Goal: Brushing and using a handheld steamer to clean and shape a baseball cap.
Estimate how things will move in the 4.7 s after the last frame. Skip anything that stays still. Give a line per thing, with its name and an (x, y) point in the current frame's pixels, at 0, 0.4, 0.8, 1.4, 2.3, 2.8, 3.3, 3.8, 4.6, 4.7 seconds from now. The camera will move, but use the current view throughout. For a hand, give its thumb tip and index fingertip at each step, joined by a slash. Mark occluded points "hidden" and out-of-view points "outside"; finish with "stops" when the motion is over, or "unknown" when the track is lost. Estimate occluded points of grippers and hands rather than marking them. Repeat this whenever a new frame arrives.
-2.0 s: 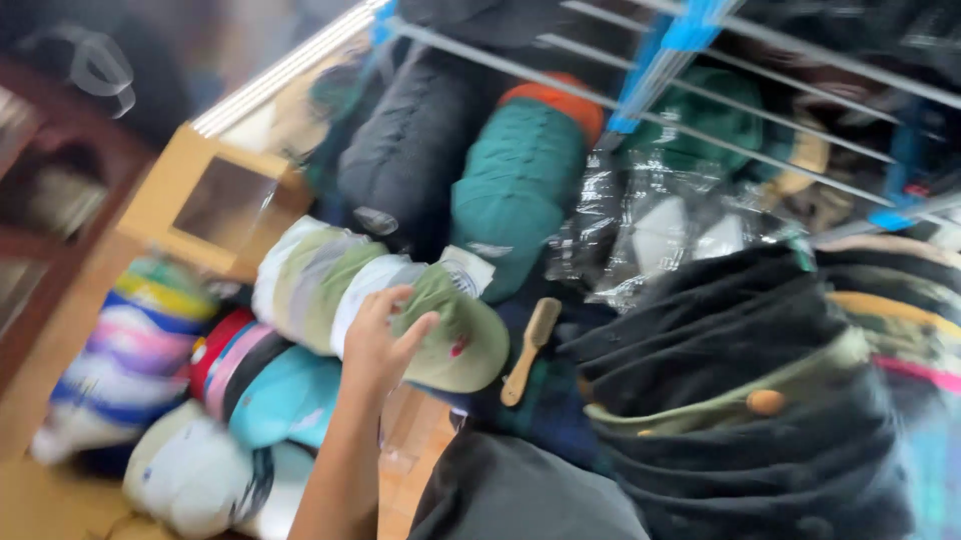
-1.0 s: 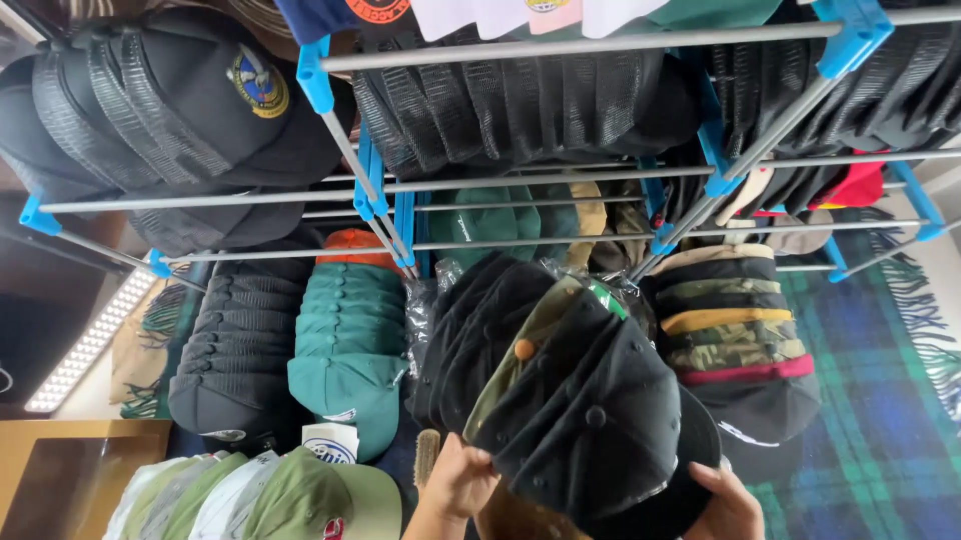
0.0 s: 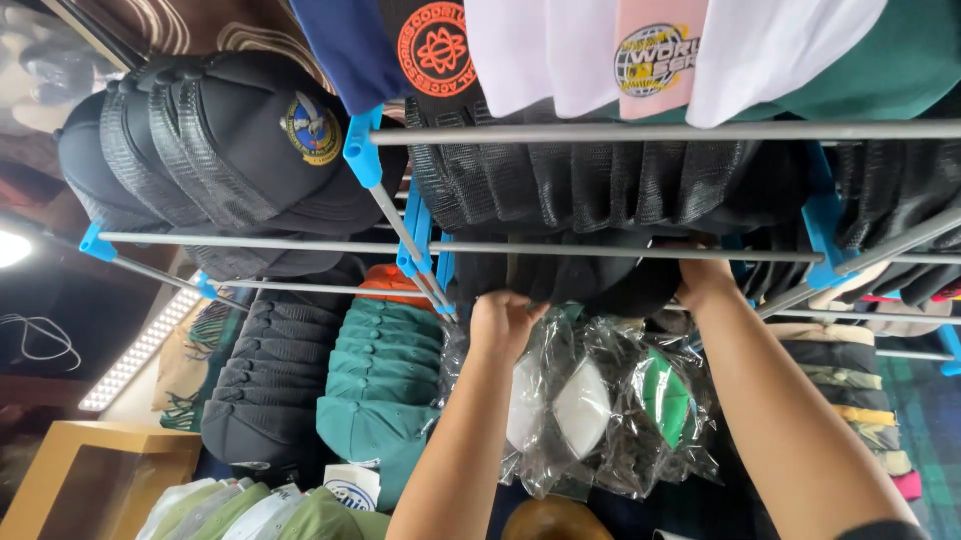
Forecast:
stack of black caps with one olive cap: (568, 273) (567, 269) (559, 265) (550, 259) (550, 267) stops
olive green cap with red logo: (330, 525) (330, 525) (330, 525) (330, 525) (330, 525) (330, 525) outside outside outside outside
left hand: (520, 303)/(516, 285) (504, 306)/(452, 287) (479, 240)/(458, 216) (474, 233)/(468, 226) outside outside outside outside outside outside
right hand: (646, 261)/(661, 243) (656, 261)/(647, 247) (655, 249)/(661, 251) (645, 258)/(649, 250) (609, 388)/(596, 354) outside outside outside unknown

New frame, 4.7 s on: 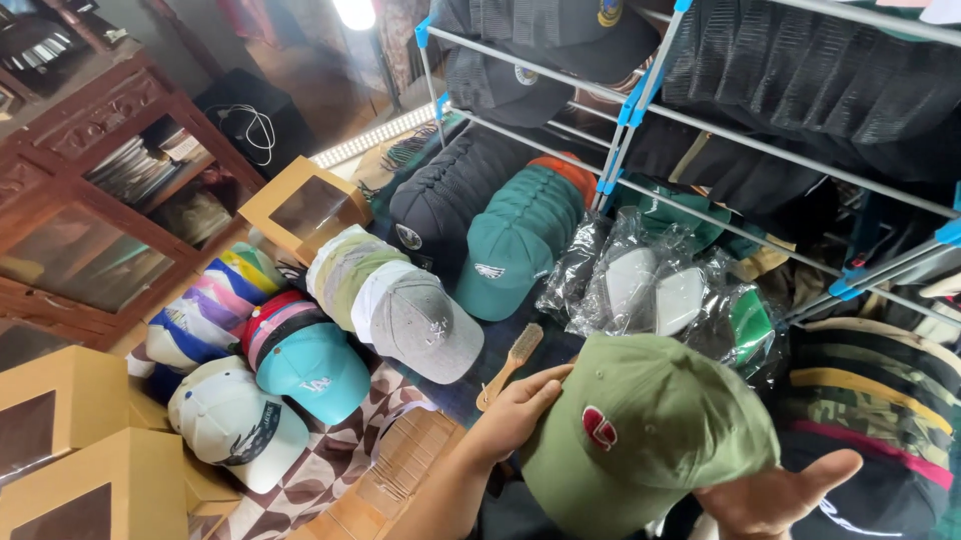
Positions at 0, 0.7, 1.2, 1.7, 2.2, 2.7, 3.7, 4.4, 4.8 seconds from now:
olive green cap with red logo: (643, 428) (616, 401) (607, 418) (605, 417) (601, 423) (598, 425) (598, 416) stops
left hand: (558, 383)/(576, 368) (560, 413)/(555, 376) (551, 452)/(545, 402) (572, 376)/(573, 344) (588, 351)/(606, 346) (552, 375)/(558, 365) (527, 454)/(529, 441) (516, 430)/(524, 428) (527, 436)/(526, 440)
right hand: (850, 455)/(723, 371) (702, 382)/(680, 385) (698, 408)/(686, 416) (697, 411)/(693, 382) (664, 403)/(663, 377) (668, 432)/(666, 410) (641, 465)/(655, 448) (623, 512)/(644, 506) (621, 520)/(637, 516)

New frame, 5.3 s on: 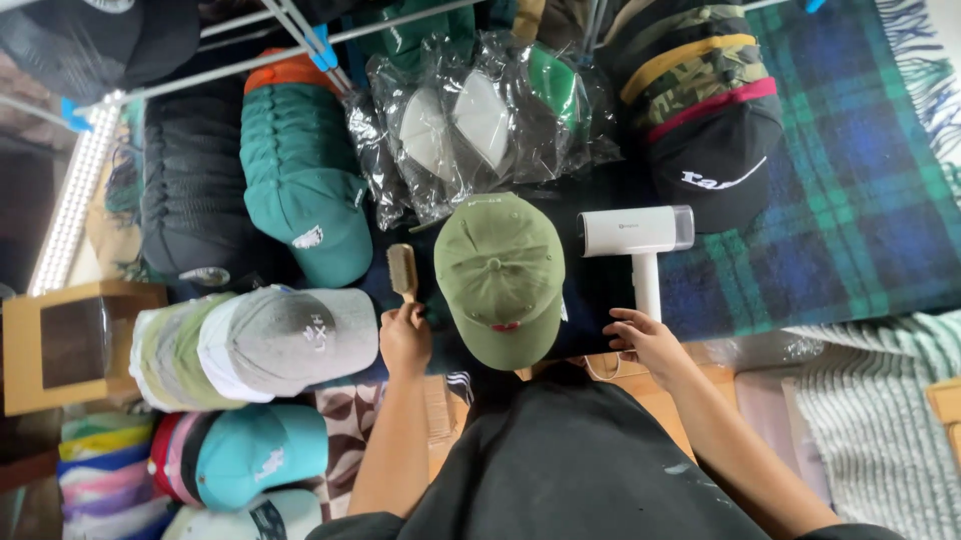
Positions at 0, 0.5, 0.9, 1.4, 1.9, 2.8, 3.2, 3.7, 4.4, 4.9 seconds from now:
wooden brush: (404, 288) (565, 330) (598, 324) (501, 272) (432, 220) (470, 167) (534, 202) (538, 225) (567, 230) (527, 178)
left hand: (418, 317)/(419, 309) (579, 373)/(557, 343) (535, 323)/(528, 301) (511, 319)/(434, 256) (465, 332)/(442, 272) (430, 334)/(448, 297) (422, 273)/(423, 242) (425, 245)/(431, 230) (473, 249)/(476, 226) (476, 248)/(476, 221)
right hand: (616, 324)/(612, 312) (596, 363)/(575, 316) (604, 352)/(597, 312) (542, 300)/(535, 279) (488, 253)/(505, 250) (503, 163)/(495, 175) (567, 216)/(559, 197) (571, 272)/(564, 235) (591, 254)/(581, 227) (562, 204)/(545, 182)

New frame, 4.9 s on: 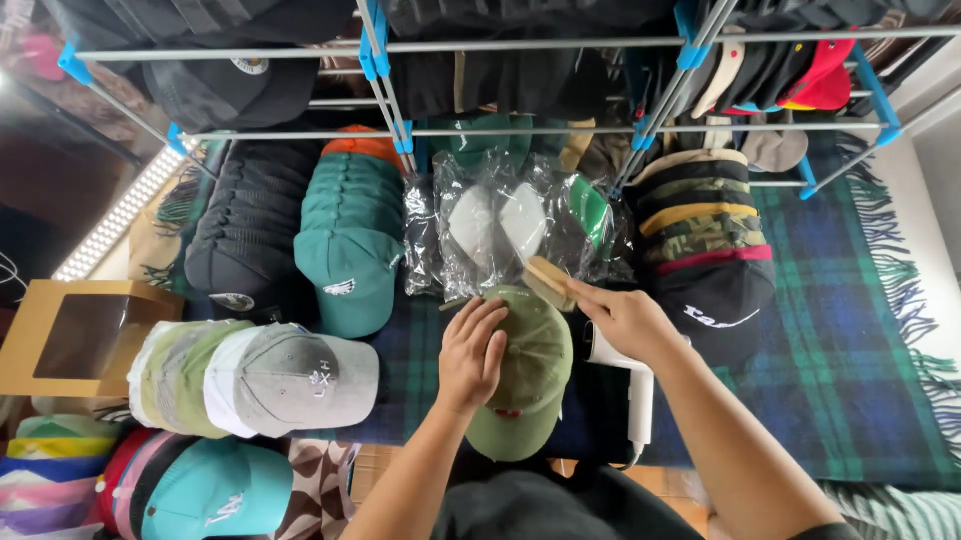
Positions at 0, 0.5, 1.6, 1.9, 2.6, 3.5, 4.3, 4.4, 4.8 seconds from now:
wooden brush: (559, 287) (587, 408) (496, 481) (566, 404) (464, 431) (532, 303) (428, 355) (441, 323) (532, 281)
left hand: (501, 336)/(505, 312) (510, 342)/(506, 317) (535, 352)/(546, 317) (533, 351)/(544, 317) (535, 353)/(546, 320) (444, 365)/(448, 348) (461, 423)/(465, 405) (466, 425)/(467, 405) (468, 411)/(470, 399)
right hand: (582, 314)/(570, 292) (604, 427)/(598, 405) (491, 511)/(514, 487) (548, 430)/(572, 411) (483, 465)/(470, 453) (560, 327)/(541, 307) (438, 334)/(435, 337) (452, 306)/(446, 316) (553, 285)/(539, 274)

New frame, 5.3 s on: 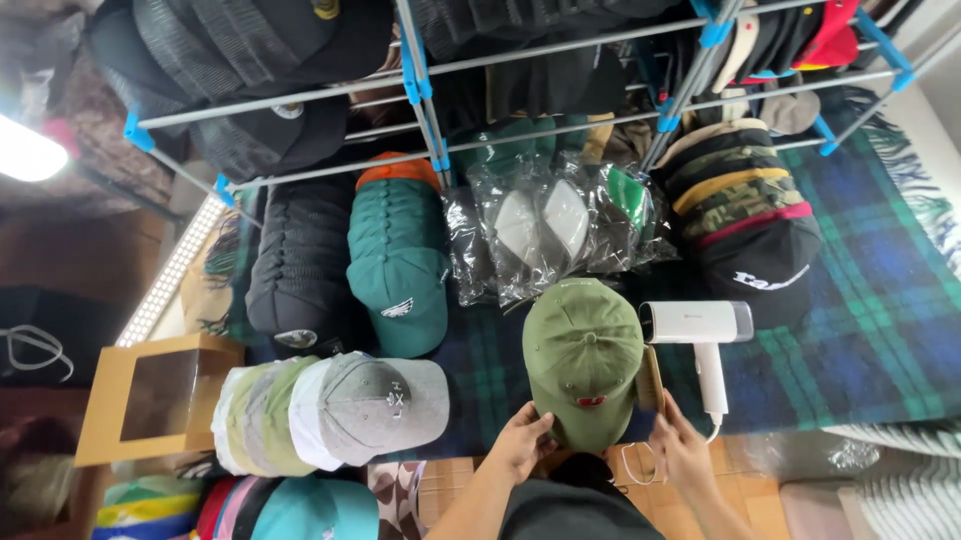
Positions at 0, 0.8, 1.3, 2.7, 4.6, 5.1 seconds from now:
wooden brush: (652, 390) (564, 430) (751, 420) hidden hidden hidden
white handheld steamer: (700, 330) (700, 330) (700, 330) (683, 277) (696, 278) (686, 272)
right hand: (659, 411)/(665, 387) (579, 461)/(568, 436) (744, 456)/(760, 425) (721, 334)/(720, 280) (724, 315)/(724, 294) unknown

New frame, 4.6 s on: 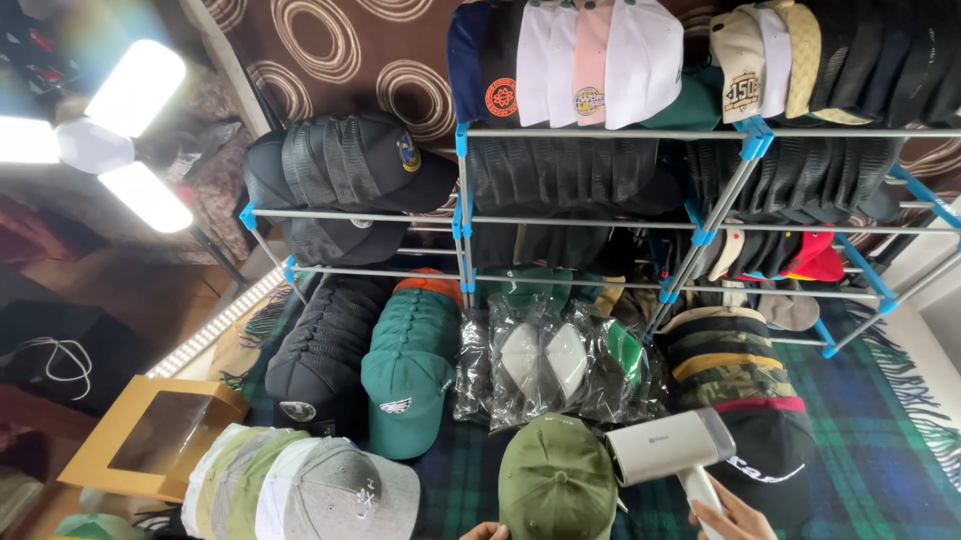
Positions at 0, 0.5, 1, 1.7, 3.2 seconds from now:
white handheld steamer: (673, 450) (662, 441) (650, 431) (521, 410) (451, 417)

